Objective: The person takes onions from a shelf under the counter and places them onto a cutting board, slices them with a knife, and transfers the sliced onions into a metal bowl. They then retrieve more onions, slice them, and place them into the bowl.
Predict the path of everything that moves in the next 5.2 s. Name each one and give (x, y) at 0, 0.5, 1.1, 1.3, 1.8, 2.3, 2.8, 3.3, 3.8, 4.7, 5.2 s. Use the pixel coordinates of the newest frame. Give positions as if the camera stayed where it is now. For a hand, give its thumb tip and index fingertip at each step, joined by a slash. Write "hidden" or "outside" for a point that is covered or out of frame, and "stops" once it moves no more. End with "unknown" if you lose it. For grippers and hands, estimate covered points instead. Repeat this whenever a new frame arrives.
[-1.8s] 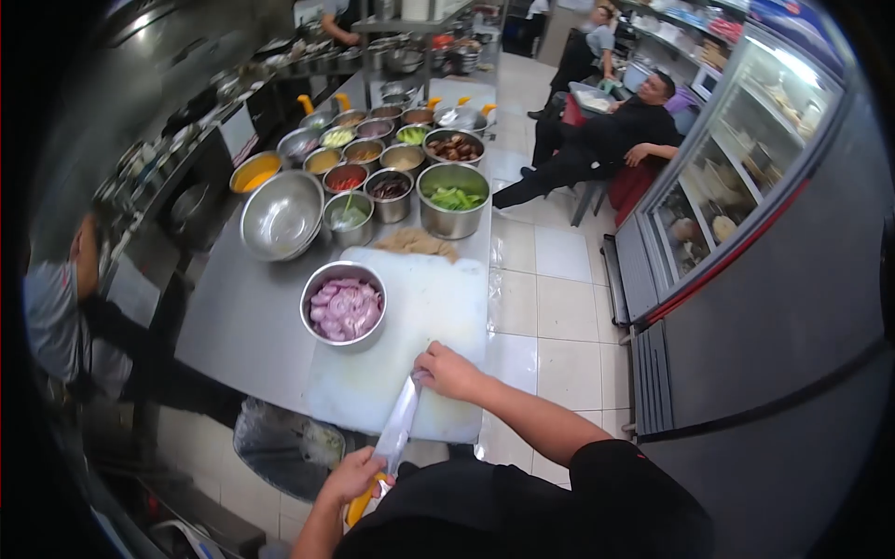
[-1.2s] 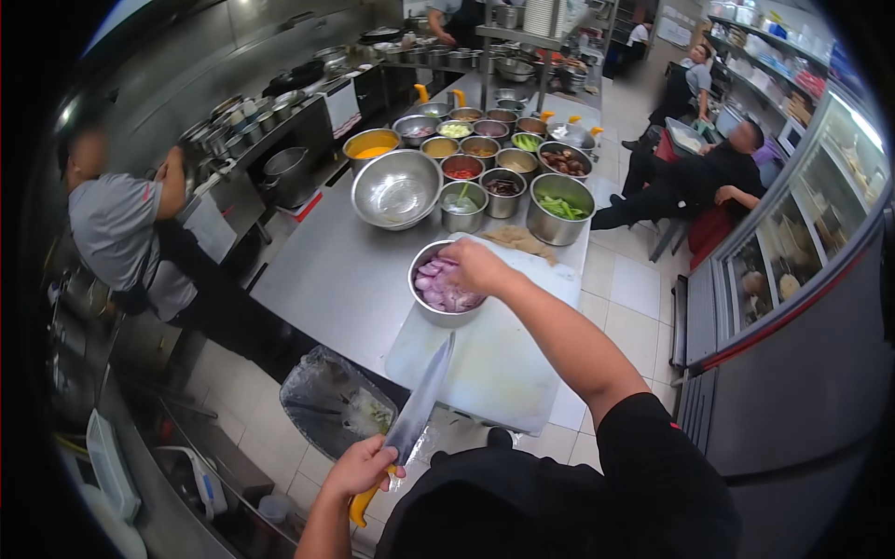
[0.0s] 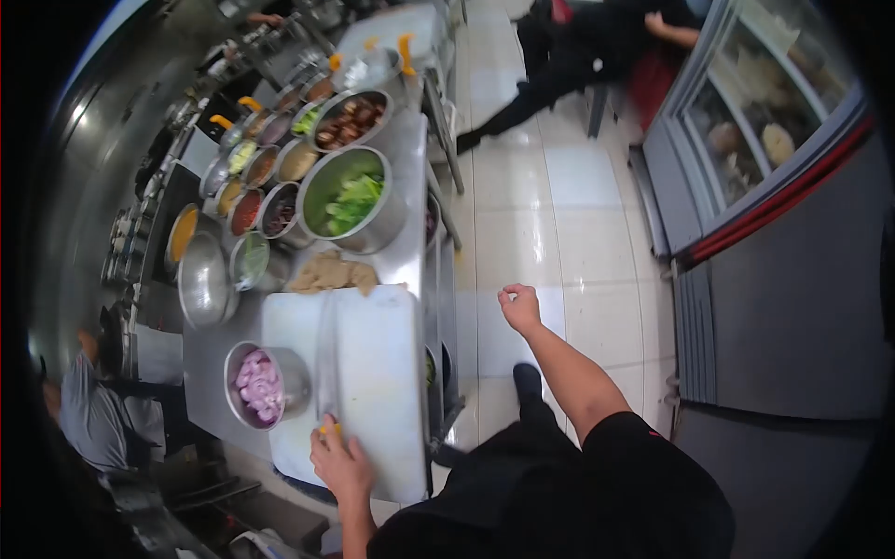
yellow-handled knife: (329, 375) (320, 375) (309, 389) (305, 395) (304, 397) (306, 399) (309, 402) (313, 385) (323, 365) (324, 374) (315, 459)
peeled red onion: hidden hidden hidden hidden hidden hidden hidden hidden hidden (416, 346) (379, 340)
peeled red onion: hidden hidden hidden hidden hidden hidden hidden hidden hidden (421, 303) (368, 308)
left hand: (353, 442)/(327, 416) (356, 426)/(321, 412) (350, 439)/(318, 427) (349, 442)/(316, 430) (349, 442)/(314, 432) (347, 447)/(314, 436) (351, 447)/(317, 439) (354, 434)/(319, 426) (356, 424)/(321, 411) (354, 429)/(321, 412) (323, 498)/(318, 485)
right hand: (499, 294)/(504, 292) (457, 296)/(461, 283) (404, 223)/(404, 215) (403, 226)/(399, 222) (407, 191)/(405, 187) (404, 239)/(400, 234) (405, 242)/(406, 237) (412, 238)/(405, 227) (395, 250)/(404, 244) (415, 367)/(408, 328) (342, 352)/(313, 286)

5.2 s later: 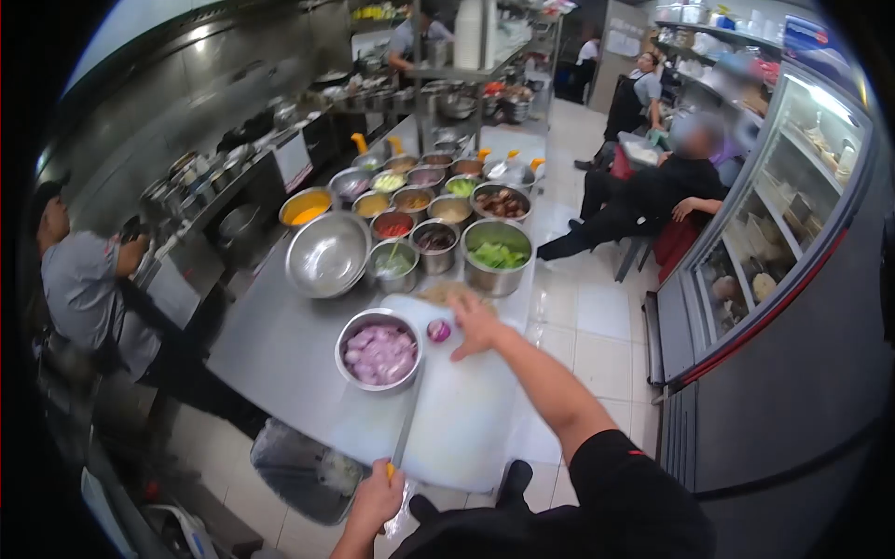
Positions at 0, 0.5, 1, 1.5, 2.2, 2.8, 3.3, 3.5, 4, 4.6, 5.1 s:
yellow-handled knife: (403, 433) (389, 455) (396, 439) (410, 456) (421, 425) (432, 430) (416, 416) (426, 430) (425, 432) (431, 434) (437, 427)
peeled red onion: (508, 345) (475, 341) (446, 430) (442, 430) (435, 430) stops
peeled red onion: (508, 322) (465, 319) stops
left hand: (398, 471)/(385, 464) (368, 501)/(359, 494) (370, 481)/(364, 479) (368, 497)/(361, 492) (389, 466)/(383, 462) (393, 471)/(387, 462) (384, 458)/(381, 455) (389, 472)/(386, 465) (391, 472)/(386, 467) (397, 471)/(391, 463) (403, 465)/(397, 456)
right hand: (456, 355)/(455, 298) (467, 353)/(481, 330) (451, 441)/(450, 426) (449, 441)/(450, 432) (440, 436)/(438, 423) (441, 437)/(445, 430) (440, 439)/(441, 433) (443, 440)/(435, 431) (443, 441)/(441, 434) stops

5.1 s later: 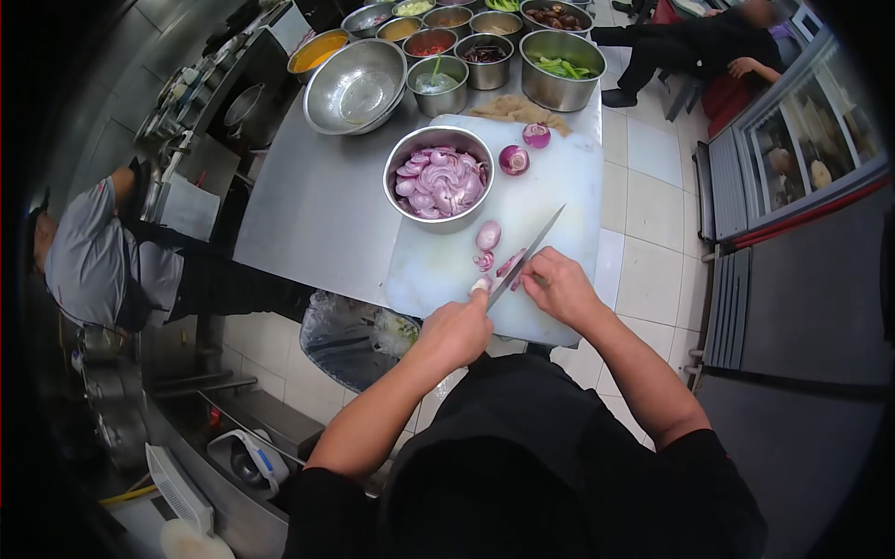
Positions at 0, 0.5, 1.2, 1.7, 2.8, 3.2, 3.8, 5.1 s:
yellow-handled knife: (519, 266) (515, 263) (473, 273) (497, 284) (501, 279) (504, 285) (509, 280) (504, 278)
peeled red onion: (513, 271) (512, 273) (516, 231) (519, 270) (517, 272) (517, 267) (516, 266) hidden
peeled red onion: (513, 159) (513, 159) (513, 159) (513, 159) (513, 159) (513, 159) (513, 159) (531, 262)
left hand: (482, 320)/(472, 308) (480, 317)/(470, 309) (451, 318)/(442, 319) (461, 342)/(454, 335) (466, 337)/(458, 329) (465, 335)/(457, 327) (469, 331)/(459, 321) (461, 338)/(448, 330)
right hand: (526, 279)/(529, 275) (525, 276)/(526, 271) (516, 236)/(515, 224) (525, 276)/(523, 266) (530, 274)/(525, 268) (530, 276)/(529, 272) (529, 277)/(530, 274) (541, 276)/(542, 261)

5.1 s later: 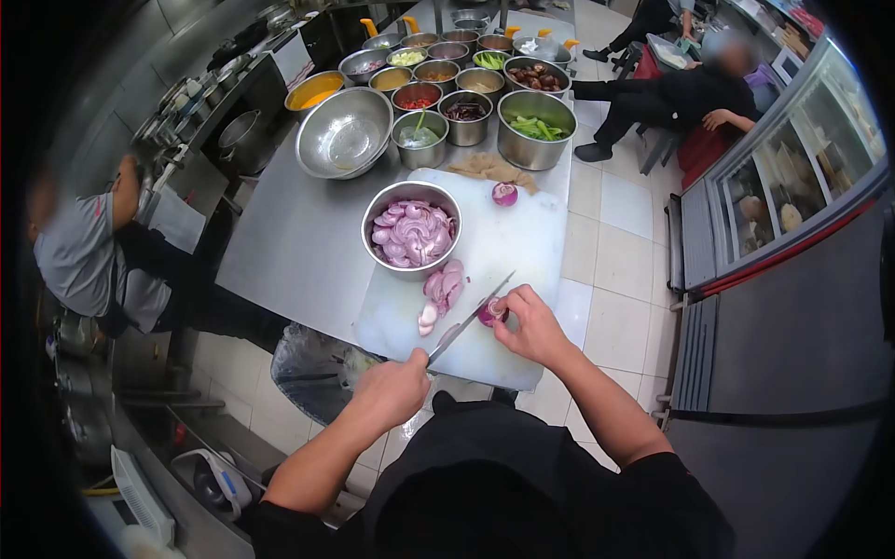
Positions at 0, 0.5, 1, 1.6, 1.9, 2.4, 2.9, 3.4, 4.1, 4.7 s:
left hand: (423, 376)/(411, 369) (439, 365)/(429, 358) (430, 371)/(423, 364) (435, 371)/(426, 366) (432, 360)/(423, 355) (439, 379)/(431, 366) (440, 375)/(432, 364) (444, 371)/(434, 361) (444, 377)/(434, 368) (435, 365)/(427, 364)
right hand: (500, 324)/(501, 311) (497, 321)/(496, 307) (489, 326)/(490, 308) (490, 328)/(494, 314) (495, 322)/(493, 315) (492, 329)/(492, 321) (489, 328)/(493, 318) (490, 326)/(494, 318) (486, 301)/(487, 292) (494, 312)/(494, 297)

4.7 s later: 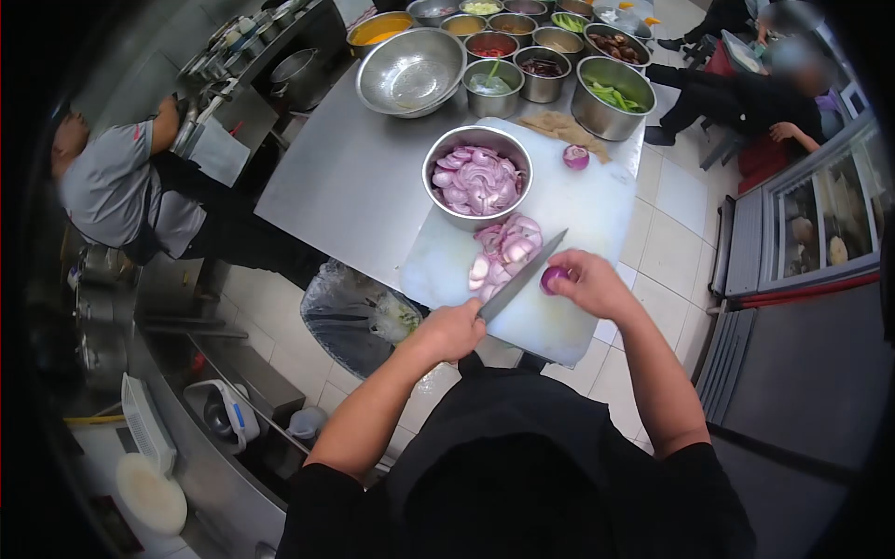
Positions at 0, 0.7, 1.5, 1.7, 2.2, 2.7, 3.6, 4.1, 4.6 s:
yellow-handled knife: (516, 282) (531, 295) (530, 289) (531, 292) (537, 295) (537, 299) (517, 270) (534, 295) (522, 269)
peeled red onion: (576, 157) (576, 157) (576, 157) (576, 157) (576, 157) (576, 157) (588, 217) (563, 272) (555, 273)
left hand: (481, 324)/(471, 321) (484, 338)/(478, 328) (488, 339)/(481, 326) (491, 340)/(483, 328) (495, 339)/(486, 327) (496, 341)/(486, 329) (484, 310)/(473, 307) (482, 347)/(471, 337) (491, 308)/(481, 302)
right hand: (552, 278)/(553, 262) (558, 294)/(561, 281) (559, 295)/(555, 287) (553, 296)/(552, 289) (556, 294)/(557, 289) (556, 295)/(559, 292) (579, 229)/(600, 210) (568, 287)/(574, 275) (556, 281)/(558, 264)

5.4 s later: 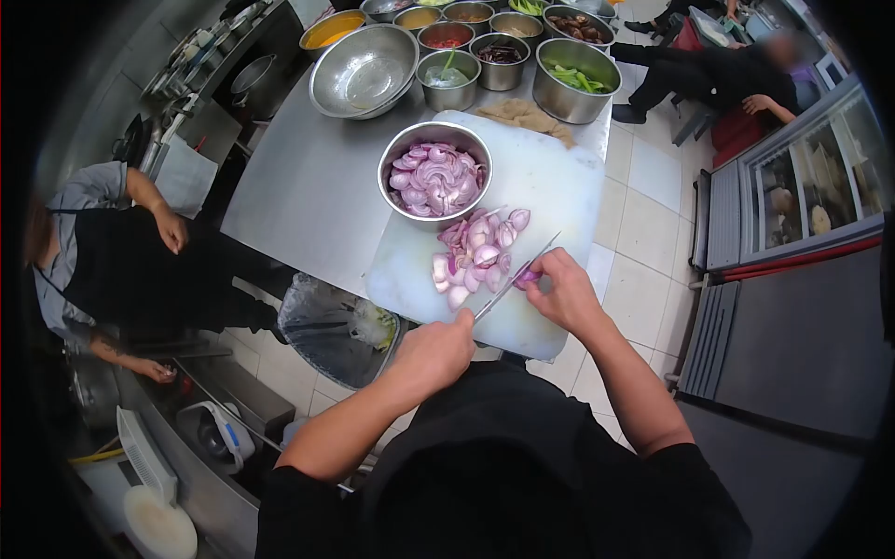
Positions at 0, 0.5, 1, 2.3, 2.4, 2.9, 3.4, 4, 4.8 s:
yellow-handled knife: (509, 285) (503, 284) (509, 291) (511, 306) (500, 299) (497, 278) (510, 278) (512, 287) (512, 292)
right hand: (531, 286)/(535, 273) (536, 285)/(533, 279) (532, 287)/(534, 281) (501, 247)/(510, 221) (500, 245)/(507, 217) (541, 284)/(539, 267) (531, 290)/(533, 276) (530, 289)/(536, 278) (536, 291)/(534, 286)

